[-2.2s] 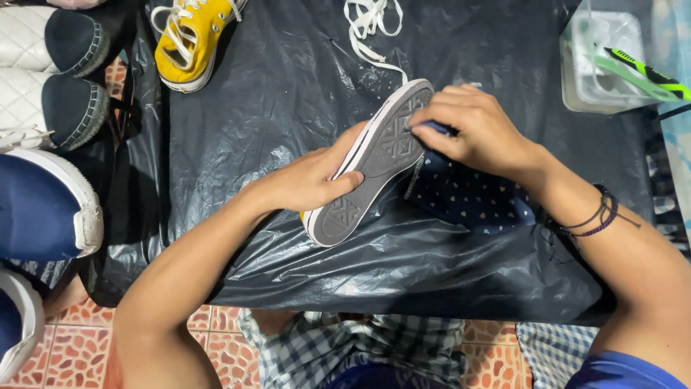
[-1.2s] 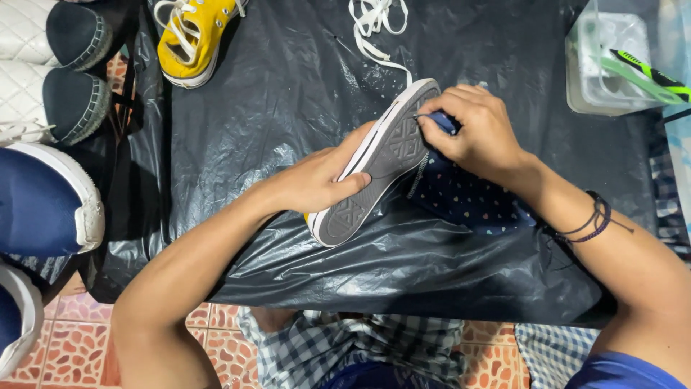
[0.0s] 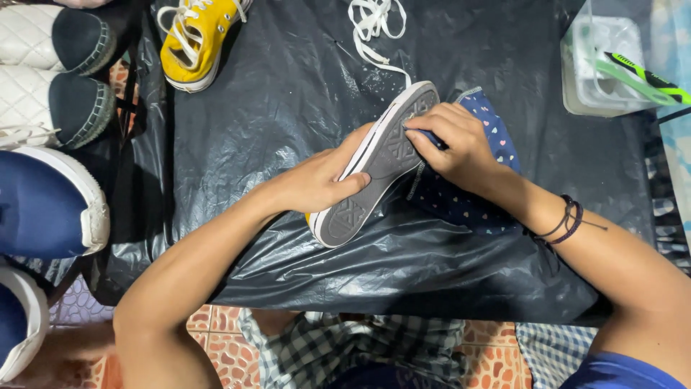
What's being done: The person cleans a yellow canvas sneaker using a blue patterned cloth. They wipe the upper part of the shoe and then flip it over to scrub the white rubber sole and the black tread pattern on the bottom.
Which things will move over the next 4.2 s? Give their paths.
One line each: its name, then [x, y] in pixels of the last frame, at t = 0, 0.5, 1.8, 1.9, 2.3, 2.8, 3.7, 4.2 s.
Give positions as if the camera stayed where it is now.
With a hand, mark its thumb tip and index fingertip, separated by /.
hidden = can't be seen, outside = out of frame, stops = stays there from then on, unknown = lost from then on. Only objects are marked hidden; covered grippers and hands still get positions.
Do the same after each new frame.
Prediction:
small blue-handled pick tool: [431, 137] [426, 149] [432, 151] [436, 154] [437, 163] [432, 161] [430, 153] [433, 162]
right hand: [409, 128]/[405, 122] [416, 133]/[411, 138] [418, 135]/[409, 137] [419, 136]/[415, 140] [420, 150]/[412, 151] [418, 150]/[406, 145] [415, 150]/[408, 152] [426, 143]/[415, 150]

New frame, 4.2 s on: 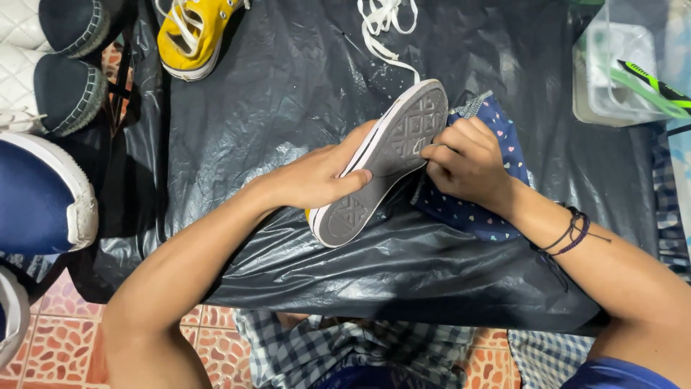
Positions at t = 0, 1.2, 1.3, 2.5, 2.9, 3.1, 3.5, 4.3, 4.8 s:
small blue-handled pick tool: [438, 164] [453, 144] [454, 142] [452, 130] [463, 120] [457, 124] [460, 116] stops
right hand: [433, 144]/[420, 151] [442, 124]/[429, 130] [445, 122]/[433, 129] [438, 114]/[427, 106] [446, 107]/[437, 99] [439, 111]/[432, 106] [443, 105]/[437, 99] [444, 102]/[436, 96] [444, 102]/[436, 93]

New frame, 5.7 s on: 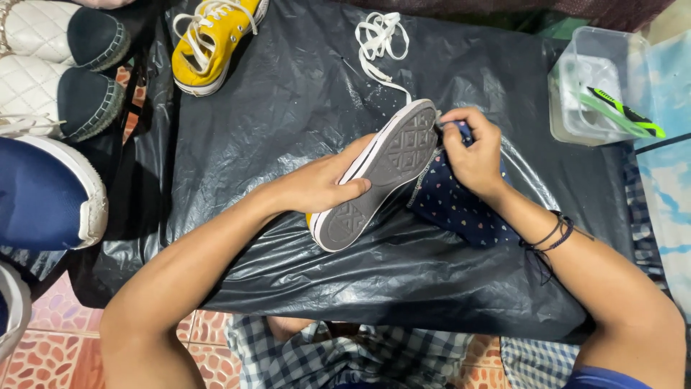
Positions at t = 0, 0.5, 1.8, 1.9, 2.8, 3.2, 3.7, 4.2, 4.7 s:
small blue-handled pick tool: [461, 130] [451, 143] [447, 146] [451, 143] [449, 145] [449, 142] [449, 139] [448, 143] [451, 137]
right hand: [448, 127]/[440, 123] [437, 133]/[430, 133] [436, 132]/[428, 131] [438, 130]/[428, 127] [438, 130]/[427, 130] [437, 128]/[427, 125] [436, 125]/[427, 122] [434, 129]/[421, 124] [440, 123]/[430, 121]

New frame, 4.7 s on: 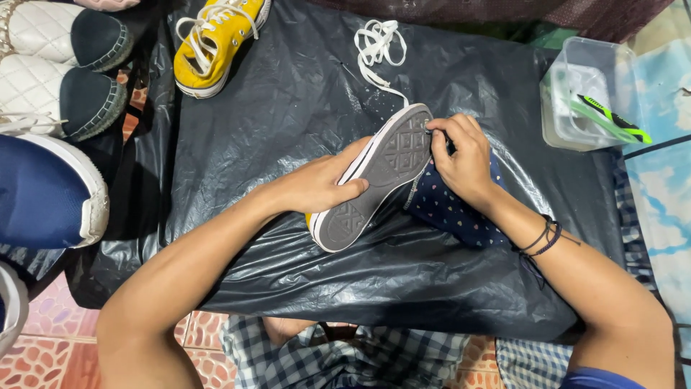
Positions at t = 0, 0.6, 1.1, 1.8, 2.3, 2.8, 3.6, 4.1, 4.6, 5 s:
small blue-handled pick tool: [447, 142] [451, 140] [452, 143] [451, 138] [452, 134] [453, 133] [454, 145] [449, 149] [431, 174] [428, 179]
right hand: [437, 129]/[427, 126] [441, 134]/[434, 134] [442, 136]/[431, 138] [439, 131]/[431, 126] [444, 131]/[435, 128] [443, 129]/[435, 125] [440, 144]/[436, 144] [436, 146]/[433, 144] [422, 169]/[417, 161] [413, 178]/[411, 170]

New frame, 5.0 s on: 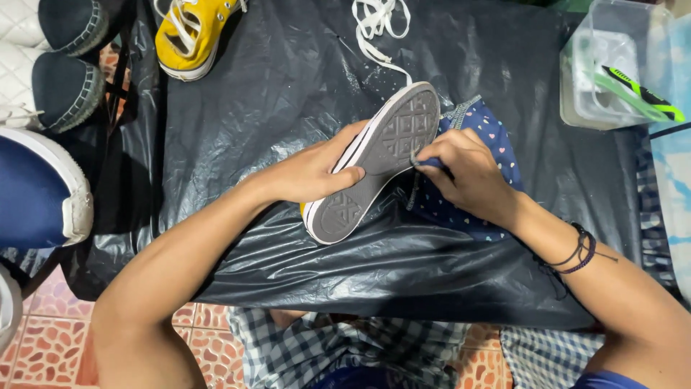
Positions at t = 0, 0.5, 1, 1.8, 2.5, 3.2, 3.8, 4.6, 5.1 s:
small blue-handled pick tool: [433, 164] [420, 173] [410, 178] hidden hidden hidden hidden hidden hidden
right hand: [417, 164]/[415, 154] [399, 164]/[395, 165] [386, 171]/[387, 170] [387, 171]/[391, 167] [387, 163]/[393, 162] [403, 156]/[412, 156] [407, 150]/[422, 159] [419, 138]/[430, 145] [429, 130]/[436, 129]

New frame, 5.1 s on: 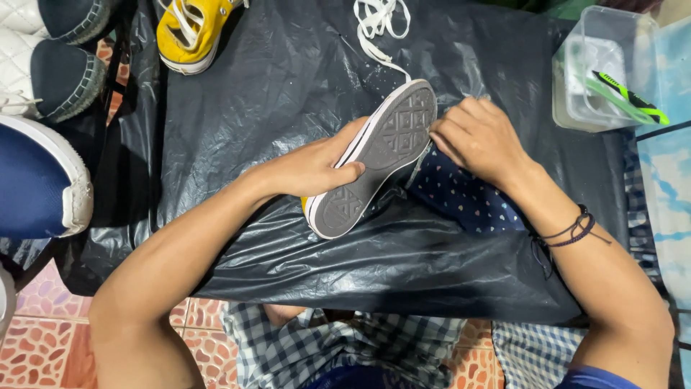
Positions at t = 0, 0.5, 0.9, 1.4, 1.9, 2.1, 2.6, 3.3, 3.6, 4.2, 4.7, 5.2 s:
yellow canvas sneaker: [370, 160] [364, 162] [359, 163] [355, 165] stops
left hand: [355, 167]/[374, 120] [346, 169]/[369, 127] [337, 165]/[361, 142] [332, 165]/[356, 149] [329, 166]/[354, 151] [331, 165]/[355, 150] [333, 168]/[352, 153] [334, 168]/[353, 153] [335, 168]/[352, 153] [335, 169]/[352, 153] stops
right hand: [431, 128]/[437, 127] [424, 137]/[426, 137] [426, 145]/[423, 142] [426, 148]/[428, 150] [424, 150]/[424, 146] [428, 147]/[429, 142] [422, 152]/[420, 148] [431, 139]/[431, 139] [438, 121]/[441, 123] [439, 137]/[435, 140] [429, 151]/[428, 150] [421, 154]/[424, 152]

